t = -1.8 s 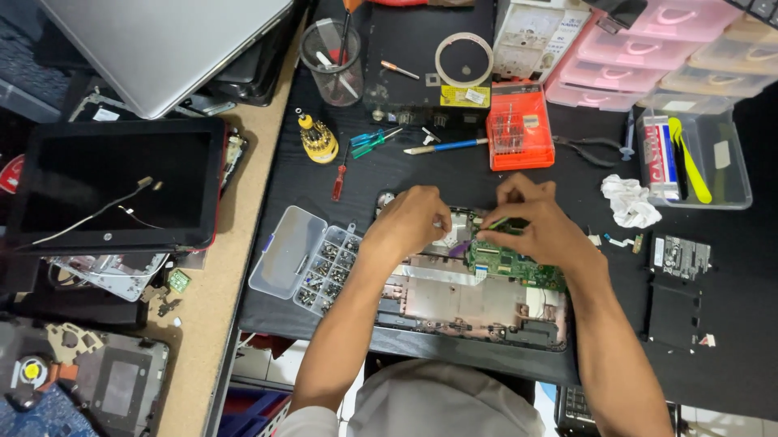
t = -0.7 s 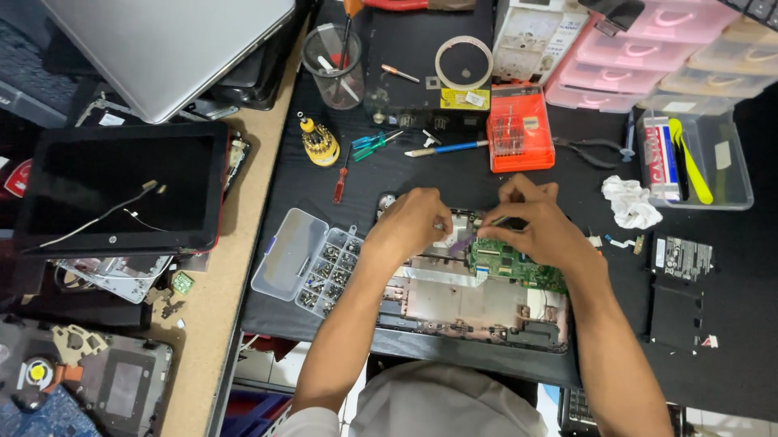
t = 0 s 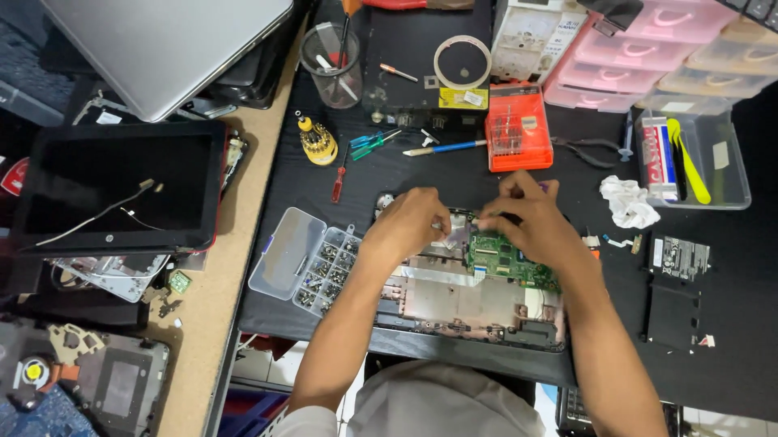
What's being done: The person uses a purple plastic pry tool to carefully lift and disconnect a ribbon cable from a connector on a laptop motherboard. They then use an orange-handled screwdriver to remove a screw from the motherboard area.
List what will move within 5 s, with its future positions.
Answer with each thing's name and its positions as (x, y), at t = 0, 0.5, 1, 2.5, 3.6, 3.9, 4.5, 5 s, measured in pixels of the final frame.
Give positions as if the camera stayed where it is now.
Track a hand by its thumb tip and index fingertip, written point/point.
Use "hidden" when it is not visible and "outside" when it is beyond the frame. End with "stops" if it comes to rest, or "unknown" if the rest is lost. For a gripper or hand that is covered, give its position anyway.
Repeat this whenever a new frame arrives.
purple toothbrush: (462, 235) (462, 231) (461, 246) hidden (499, 197) stops
small wireless card with white label: hidden hidden hidden (492, 202) (494, 223) stops
left hand: (439, 235)/(442, 237) (438, 233)/(440, 236) (437, 233)/(439, 236) (486, 210)/(483, 213) (480, 221)/(479, 222) (479, 223)/(477, 222) (489, 217)/(483, 222) (490, 218)/(487, 221)
right hand: (483, 223)/(483, 222) (476, 222)/(478, 218) (479, 228)/(488, 229) (496, 211)/(498, 193) (504, 214)/(495, 211) stops

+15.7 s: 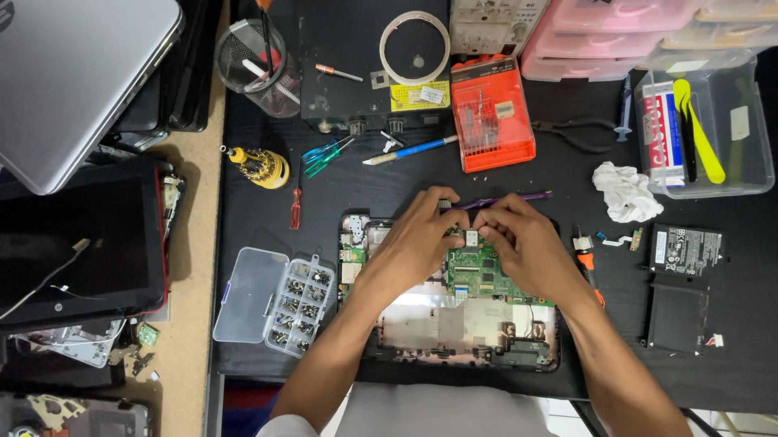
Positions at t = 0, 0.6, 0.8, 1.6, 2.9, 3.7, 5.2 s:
orange-handled screwdriver: (590, 272) (590, 272) (590, 272) (585, 287) (287, 333) (295, 345) (283, 388)
left hand: (462, 239)/(461, 231) (454, 244)/(456, 248) (456, 244)/(457, 248) (437, 223)/(443, 214) (280, 345)/(285, 338) (267, 358)/(281, 349) (256, 374)/(268, 374)
right hand: (485, 229)/(473, 219) (479, 235)/(476, 229) (489, 224)/(486, 219) (579, 289)/(596, 283) (302, 324)/(294, 314) (308, 336)/(302, 326) (302, 386)/(317, 383)

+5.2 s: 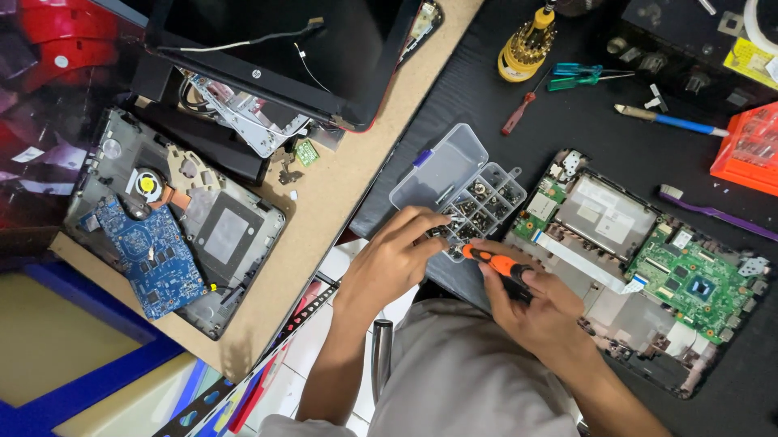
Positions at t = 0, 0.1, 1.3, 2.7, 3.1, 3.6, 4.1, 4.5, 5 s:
orange-handled screwdriver: (501, 263) (500, 262) (529, 268) (766, 407) outside outside outside outside outside
left hand: (425, 239)/(440, 246) (424, 236)/(439, 248) (456, 254)/(457, 249) (602, 323)/(608, 321) (623, 311)/(632, 321) (679, 314)/(694, 332) (683, 301)/(688, 286) (694, 301)/(710, 253) (721, 315)/(715, 253)
right hand: (485, 273)/(533, 277) (488, 270)/(517, 269) (516, 269)/(565, 279) (760, 395)/outside outside outside outside outside outside

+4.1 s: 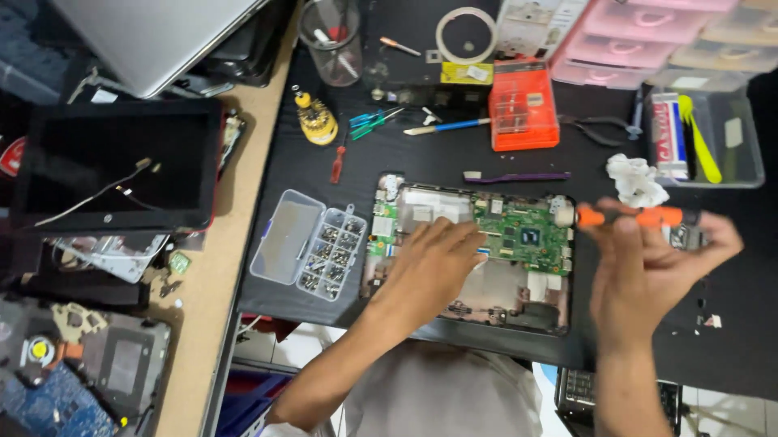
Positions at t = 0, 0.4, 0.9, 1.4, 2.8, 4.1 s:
orange-handled screwdriver: (632, 217) (600, 190) (536, 171) (517, 176) (500, 188) (498, 189)
left hand: (479, 257)/(478, 244) (512, 252)/(502, 211) (523, 255)/(500, 210) stops
right hand: (628, 217)/(690, 224) (581, 207)/(639, 192) (521, 180)/(562, 152) (516, 191)/(536, 164) (512, 189)/(505, 184) (513, 189)/(512, 184)

